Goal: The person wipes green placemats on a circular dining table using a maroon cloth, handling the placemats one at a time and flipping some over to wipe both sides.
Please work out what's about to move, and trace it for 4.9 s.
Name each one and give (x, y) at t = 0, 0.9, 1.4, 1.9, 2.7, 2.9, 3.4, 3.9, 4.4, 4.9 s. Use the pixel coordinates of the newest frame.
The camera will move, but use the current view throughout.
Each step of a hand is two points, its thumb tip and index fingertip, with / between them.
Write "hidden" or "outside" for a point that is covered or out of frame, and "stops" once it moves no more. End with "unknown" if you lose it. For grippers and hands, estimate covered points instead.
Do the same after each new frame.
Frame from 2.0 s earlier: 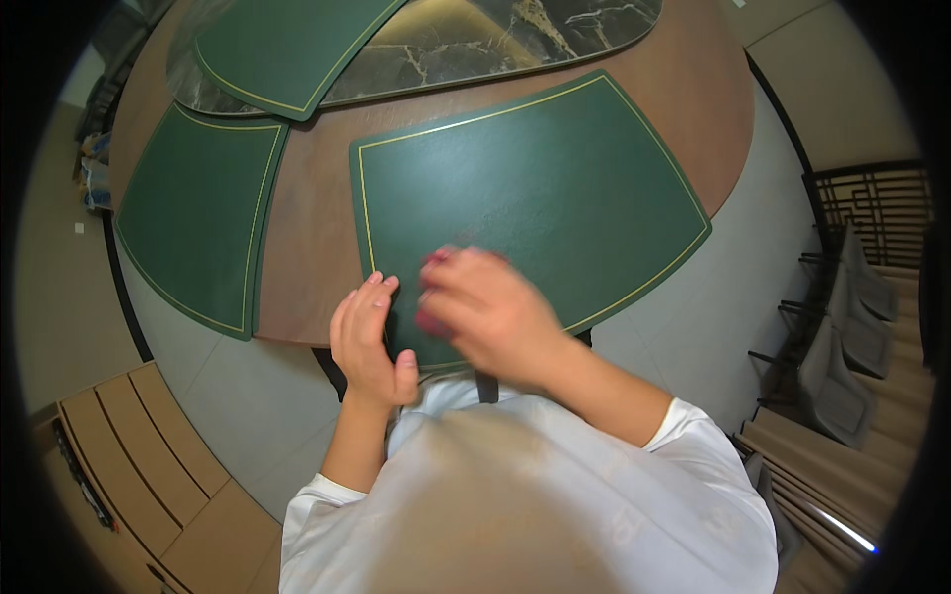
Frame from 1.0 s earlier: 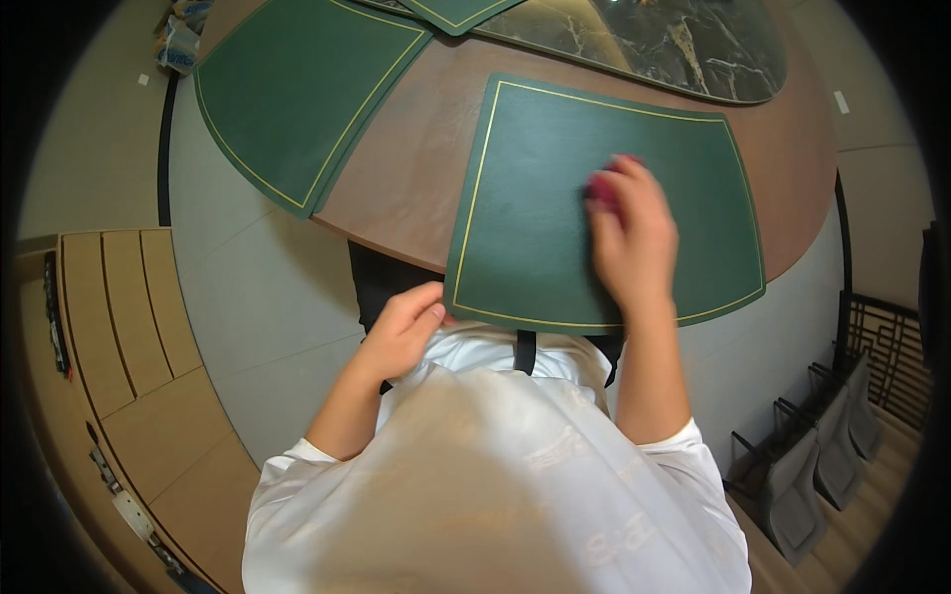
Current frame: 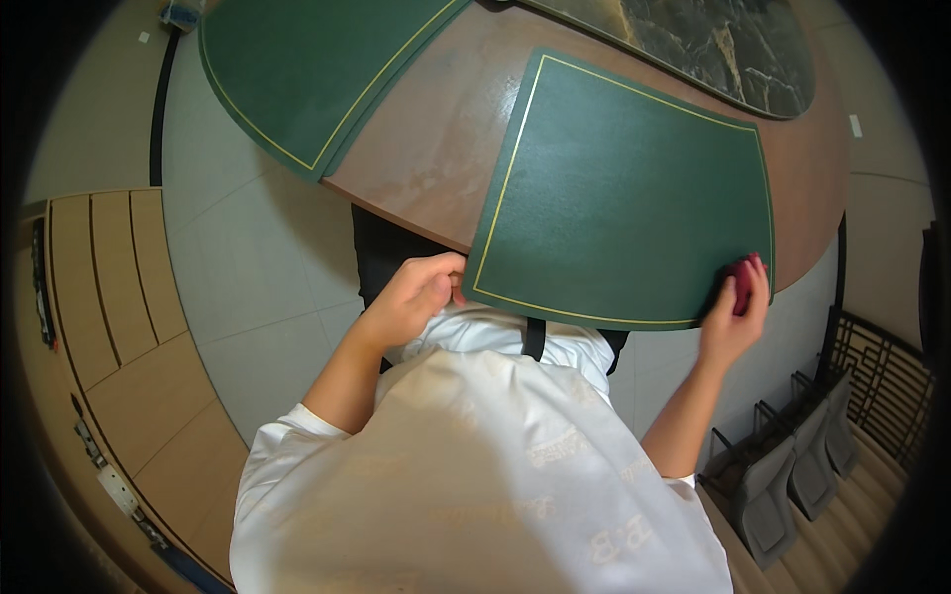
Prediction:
maroon cloth: (741, 282) (409, 353) (710, 311) (464, 279) (784, 284) (787, 298) (753, 265) stops
green placemat with gold border: (632, 200) (632, 200) (632, 200) (632, 200) (658, 204) (612, 162) (369, 142) (298, 129) (296, 63) (288, 53)
left hand: (450, 272)/(474, 283) (398, 263)/(450, 265) (451, 305)/(509, 276) (402, 241)/(497, 253) (521, 306)/(527, 289) (405, 243)/(388, 220) (187, 195)/(213, 169) (191, 148)/(208, 134) (200, 115)/(212, 105) (218, 111)/(213, 108)
right hand: (732, 277)/(745, 260) (411, 373)/(389, 344) (705, 307)/(724, 293) (460, 307)/(455, 292) (818, 307)/(812, 264) (814, 310)/(811, 286) (762, 255)/(775, 245) stops

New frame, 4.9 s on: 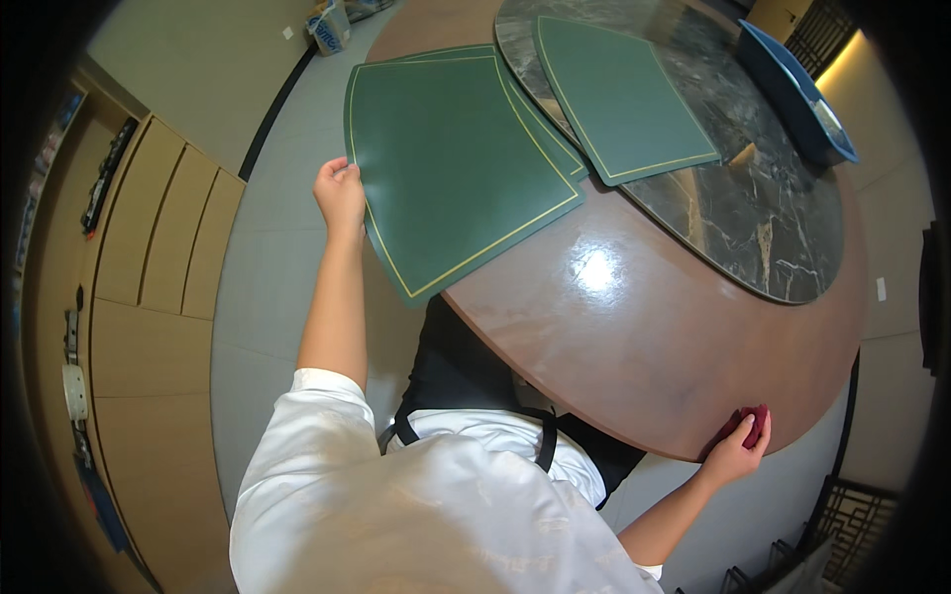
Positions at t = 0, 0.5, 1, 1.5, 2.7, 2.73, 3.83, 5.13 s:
maroon cloth: (746, 426) (746, 425) (747, 423) (747, 422) (740, 419) (740, 419) (736, 421) (714, 529)
green placemat with gold border: (450, 166) (454, 158) (458, 158) (473, 151) stops
green placemat with gold border: (620, 101) (620, 101) (620, 101) (620, 101) (644, 111) (647, 116) (692, 270) (668, 371)
left hand: (353, 165)/(348, 159) (342, 165)/(339, 162) (345, 157)/(341, 154) (357, 154)/(351, 150) (623, 154)/(613, 147) (628, 165)/(617, 157) (675, 401)/(696, 384) (543, 381)/(555, 351)
right hand: (754, 418)/(764, 409) (752, 417)/(764, 411) (750, 416)/(763, 410) (749, 414)/(762, 408) (739, 414)/(751, 407) (739, 414)/(751, 407) (739, 416)/(751, 409) (734, 518)/(722, 496)

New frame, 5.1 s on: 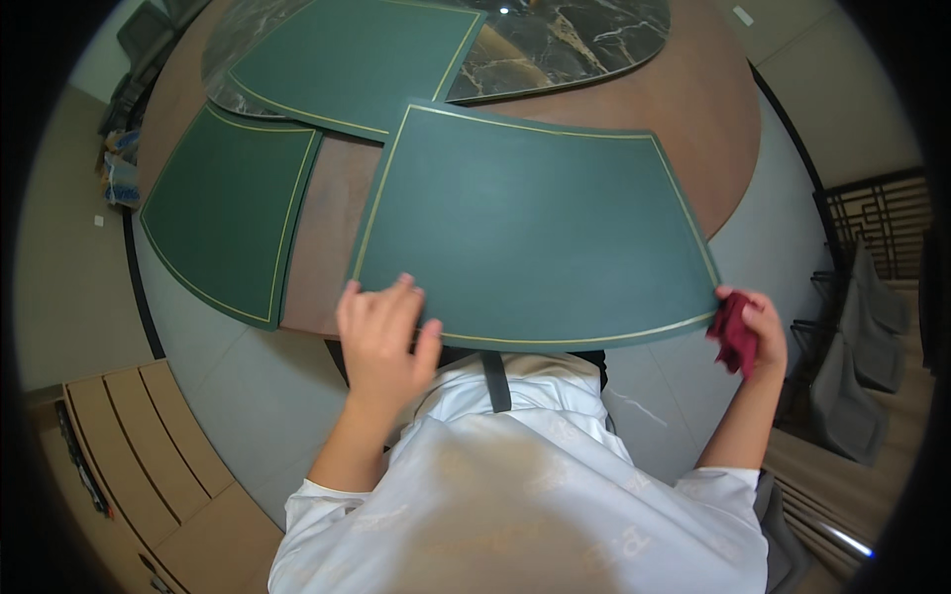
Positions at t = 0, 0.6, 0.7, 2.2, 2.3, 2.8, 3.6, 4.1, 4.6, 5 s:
maroon cloth: (734, 331) (680, 167) (663, 175) (640, 119) (568, 141) (597, 116) (491, 168) (483, 227) (459, 166) (492, 232)
green placemat with gold border: (532, 230) (588, 209) stops
left hand: (433, 329)/(419, 296) (515, 320)/(511, 253) (516, 320)/(507, 252) (479, 298)/(479, 264) (479, 301)/(477, 273) (495, 325)/(479, 331) (498, 335)/(466, 358) (513, 340)/(490, 350) (507, 329)/(498, 318) (514, 333)/(504, 313)
right hand: (745, 310)/(718, 293) (674, 172)/(684, 158) (653, 176)/(665, 159) (624, 130)/(631, 111) (568, 167)/(568, 139) (588, 128)/(587, 111) (497, 166)/(490, 132) (490, 250)/(471, 216) (461, 191)/(456, 158) (491, 254)/(481, 220)

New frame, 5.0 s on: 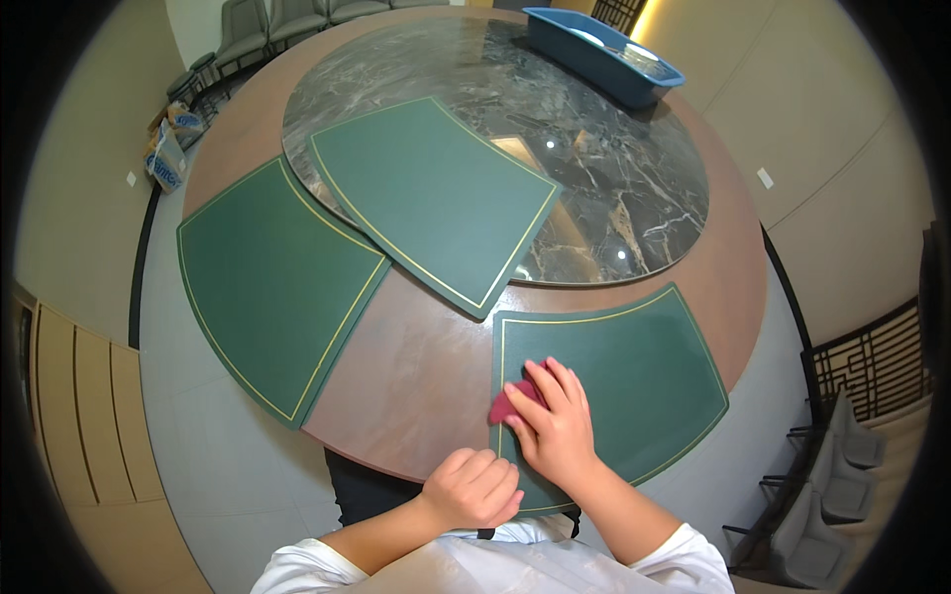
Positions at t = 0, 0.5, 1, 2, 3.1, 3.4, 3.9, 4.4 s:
maroon cloth: (516, 399) (509, 330) (634, 304) (653, 278) (673, 298) (685, 318) (688, 379) (561, 449)
left hand: (514, 489)/(510, 471) (515, 470)/(518, 430) (515, 469)/(519, 431) (506, 461)/(508, 430) (493, 458)/(498, 426) stops
right hand: (509, 418)/(509, 388) (510, 345)/(515, 318) (634, 316)/(641, 306) (653, 282)/(659, 274) (672, 302)/(675, 291) (686, 322)/(686, 313) (686, 389)/(691, 378) (551, 473)/(566, 448)

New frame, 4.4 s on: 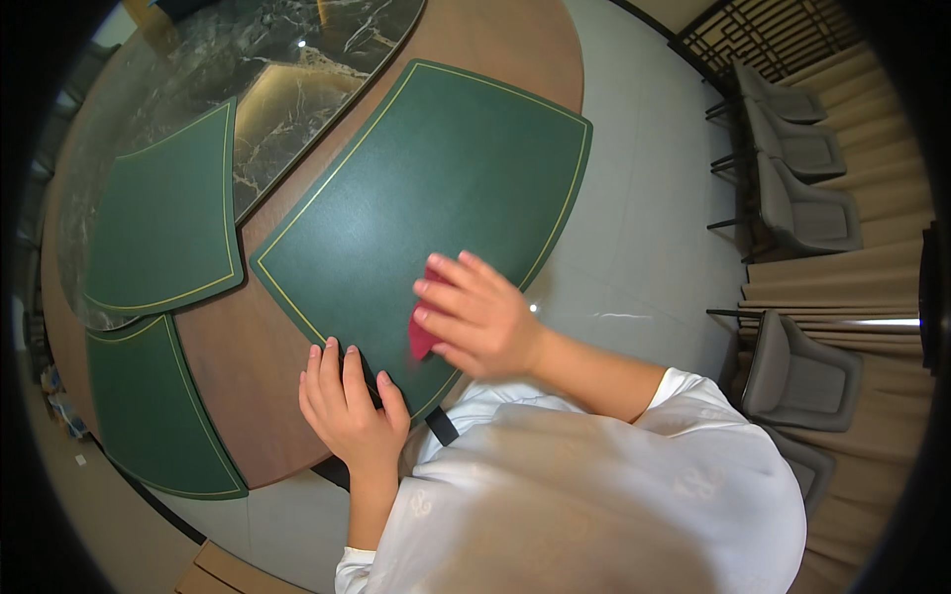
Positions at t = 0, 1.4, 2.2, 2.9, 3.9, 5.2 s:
maroon cloth: (428, 315) (426, 344) (348, 156) (312, 319) (429, 299) (370, 140)
left hand: (378, 376)/(351, 352) (375, 380)/(351, 351) (369, 401)/(339, 378) (287, 420)/(277, 410) (327, 396)/(318, 386) (368, 392)/(326, 374)
right hand: (443, 342)/(427, 312) (428, 376)/(412, 349) (360, 171)/(353, 153) (324, 325)/(299, 306) (446, 304)/(425, 280) (387, 146)/(367, 141)

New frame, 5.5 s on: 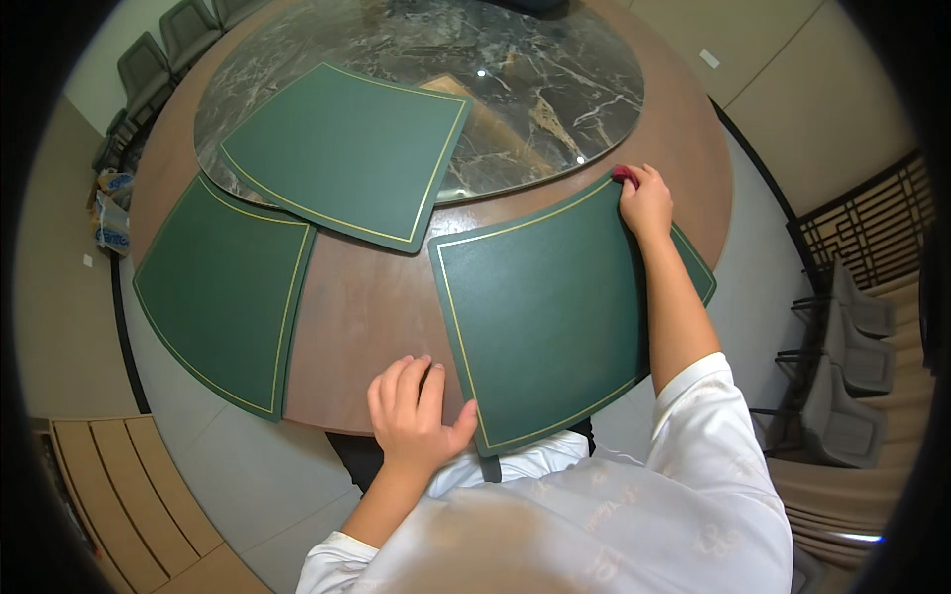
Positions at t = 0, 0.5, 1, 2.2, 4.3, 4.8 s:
maroon cloth: (624, 175) (427, 336) (640, 208) (479, 395) (410, 442) (456, 468)
left hand: (472, 398)/(438, 369) (455, 396)/(429, 367) (458, 396)/(443, 371) (452, 395)/(436, 376) (378, 373)/(391, 362) (379, 392)/(387, 380)
right hand: (625, 181)/(626, 169) (443, 358)/(430, 329) (639, 214)/(635, 200) (484, 415)/(470, 386) (438, 465)/(421, 460) (480, 483)/(444, 481)

